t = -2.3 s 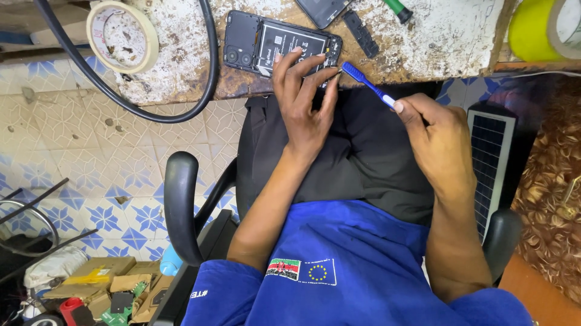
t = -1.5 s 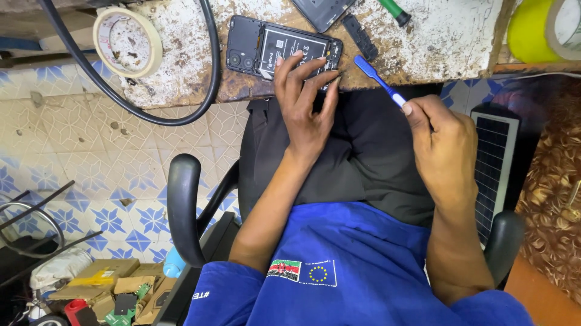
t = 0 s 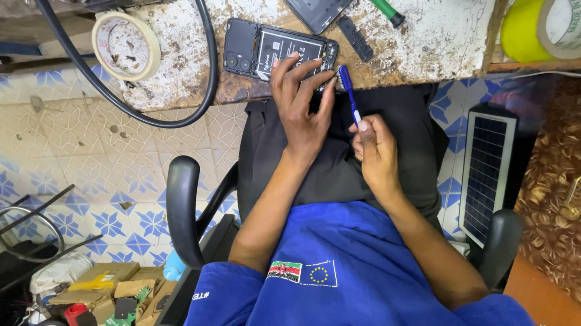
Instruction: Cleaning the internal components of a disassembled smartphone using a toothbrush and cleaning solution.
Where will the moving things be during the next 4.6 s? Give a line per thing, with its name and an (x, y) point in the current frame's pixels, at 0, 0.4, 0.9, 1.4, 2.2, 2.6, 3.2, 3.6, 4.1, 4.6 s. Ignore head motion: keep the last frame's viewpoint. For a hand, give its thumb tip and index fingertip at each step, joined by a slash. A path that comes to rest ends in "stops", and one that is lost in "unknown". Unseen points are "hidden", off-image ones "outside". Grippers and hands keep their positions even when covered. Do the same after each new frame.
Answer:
blue and white toothbrush: (355, 109) (358, 108) (346, 108) (343, 106) (345, 106) (348, 102) (349, 103) (351, 103) (350, 104) (346, 106)
small phone circuit board: (330, 79) (329, 78) (331, 78) (328, 79) (329, 78) (330, 78) (328, 78) (328, 76) (324, 77) (320, 84)
left hand: (332, 79)/(332, 75) (331, 79)/(331, 75) (331, 79)/(331, 76) (329, 79)/(328, 75) (330, 78)/(329, 75) (331, 80)/(330, 75) (330, 79)/(329, 76) (326, 78)/(326, 75) (324, 81)/(322, 73) (320, 91)/(314, 82)
right hand: (363, 123)/(353, 135) (363, 125)/(351, 132) (352, 120)/(340, 129) (349, 119)/(338, 127) (352, 120)/(341, 124) (354, 116)/(342, 119) (355, 118)/(344, 121) (357, 118)/(345, 122) (358, 117)/(344, 119) (354, 116)/(341, 121)

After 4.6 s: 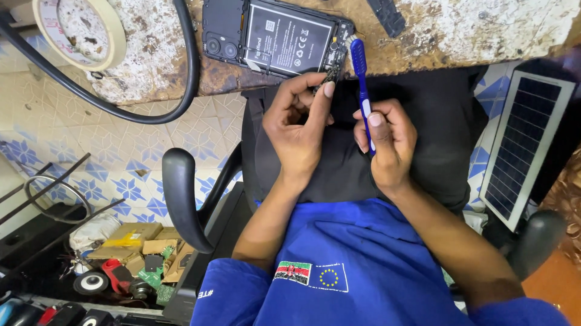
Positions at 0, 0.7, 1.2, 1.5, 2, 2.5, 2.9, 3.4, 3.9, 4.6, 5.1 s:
blue and white toothbrush: (365, 98) (359, 99) (354, 95) (355, 91) (356, 89) (357, 88) (359, 89) (372, 87) (372, 90) (378, 130) (376, 125)
small phone circuit board: (330, 76) (328, 78) (324, 78) (324, 75) (327, 73) (328, 73) (329, 72) (329, 72) (330, 73) (342, 78) (338, 77)
left hand: (330, 86)/(323, 73) (331, 82)/(325, 73) (327, 82)/(325, 76) (327, 80)/(324, 74) (328, 79)/(326, 74) (328, 78)/(325, 73) (328, 78)/(325, 73) (328, 78)/(325, 73) (330, 80)/(327, 71) (334, 87)/(341, 76) (332, 87)/(338, 75)
right hand: (375, 114)/(357, 116) (369, 113)/(354, 115) (368, 111)/(359, 114) (369, 109)/(361, 112) (369, 107)/(362, 111) (370, 108)/(362, 107) (372, 108)/(363, 108) (383, 108)/(371, 108) (384, 110)/(370, 112) (385, 137)/(369, 143) (383, 133)/(370, 137)

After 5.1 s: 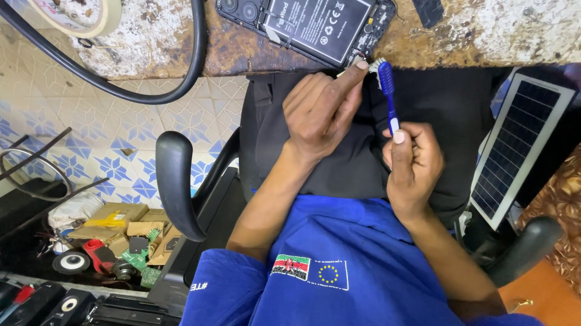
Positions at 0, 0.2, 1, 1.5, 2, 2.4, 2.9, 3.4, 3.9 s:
blue and white toothbrush: (393, 121) (394, 119) (462, 55) (484, 48) outside outside (517, 1) stops
small phone circuit board: (366, 67) (366, 67) (365, 68) (369, 72) (371, 72) (372, 72) (366, 79) (365, 81) (355, 74)
left hand: (357, 78)/(367, 66) (357, 77)/(367, 65) (370, 78)/(355, 61) (375, 81)/(362, 64) (379, 83)/(365, 64) (375, 81)/(368, 65) (358, 88)/(359, 75) (358, 91)/(357, 80) (344, 83)/(338, 83)
right hand: (401, 131)/(385, 134) (402, 130)/(386, 130) (451, 104)/(474, 74) (481, 102)/(488, 88) (524, 65)/(522, 40) (523, 67)/(516, 40) (515, 79)/(518, 49) stops

